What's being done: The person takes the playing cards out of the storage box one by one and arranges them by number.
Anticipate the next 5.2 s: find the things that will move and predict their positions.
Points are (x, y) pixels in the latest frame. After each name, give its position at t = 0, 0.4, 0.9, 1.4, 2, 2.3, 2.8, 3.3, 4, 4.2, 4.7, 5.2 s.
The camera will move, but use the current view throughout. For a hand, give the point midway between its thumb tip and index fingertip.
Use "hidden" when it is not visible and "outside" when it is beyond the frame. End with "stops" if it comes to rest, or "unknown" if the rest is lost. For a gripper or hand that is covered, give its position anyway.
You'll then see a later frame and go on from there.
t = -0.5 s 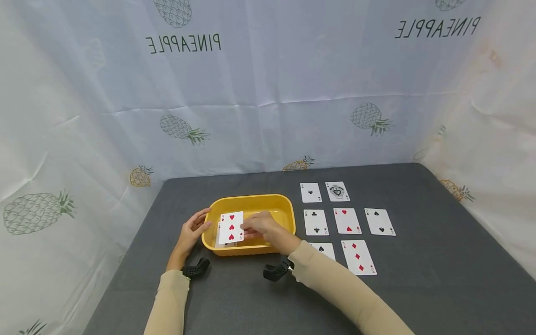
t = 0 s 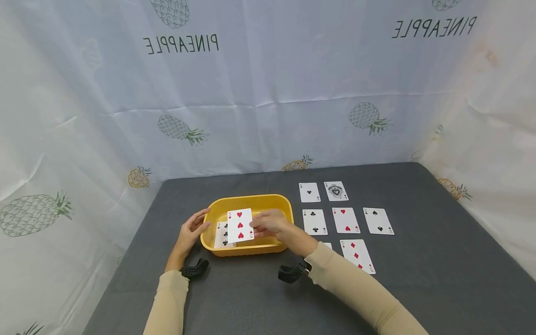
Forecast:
three of hearts playing card: (240, 225) (253, 226) (275, 227) (305, 233) (329, 237) (344, 235) (361, 241) (381, 248) (393, 257) stops
right hand: (248, 226) (262, 227) (286, 227) (315, 235) (339, 239) (356, 237) (373, 244) (394, 252) (409, 262) (409, 262) (411, 264) (383, 250)

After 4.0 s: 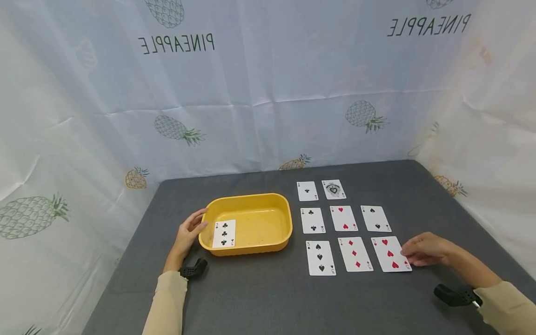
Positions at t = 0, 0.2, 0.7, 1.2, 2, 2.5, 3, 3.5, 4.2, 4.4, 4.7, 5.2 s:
right hand: (406, 259) (406, 259) (408, 261) (381, 248) (313, 235) (279, 230) (256, 226) (245, 228) (237, 230) stops

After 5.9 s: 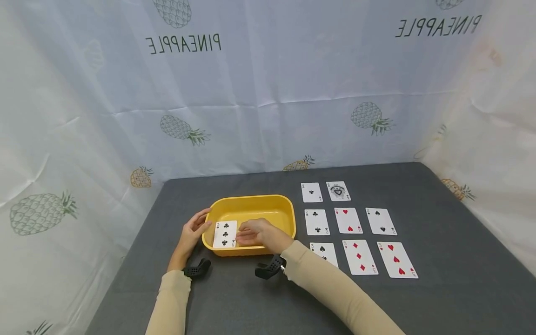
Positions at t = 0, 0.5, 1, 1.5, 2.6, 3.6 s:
three of clubs playing card: (225, 234) (224, 232) (226, 229) (239, 222) (278, 227) (321, 236)
right hand: (236, 232) (230, 235) (233, 233) (248, 226) (290, 229) (332, 239)

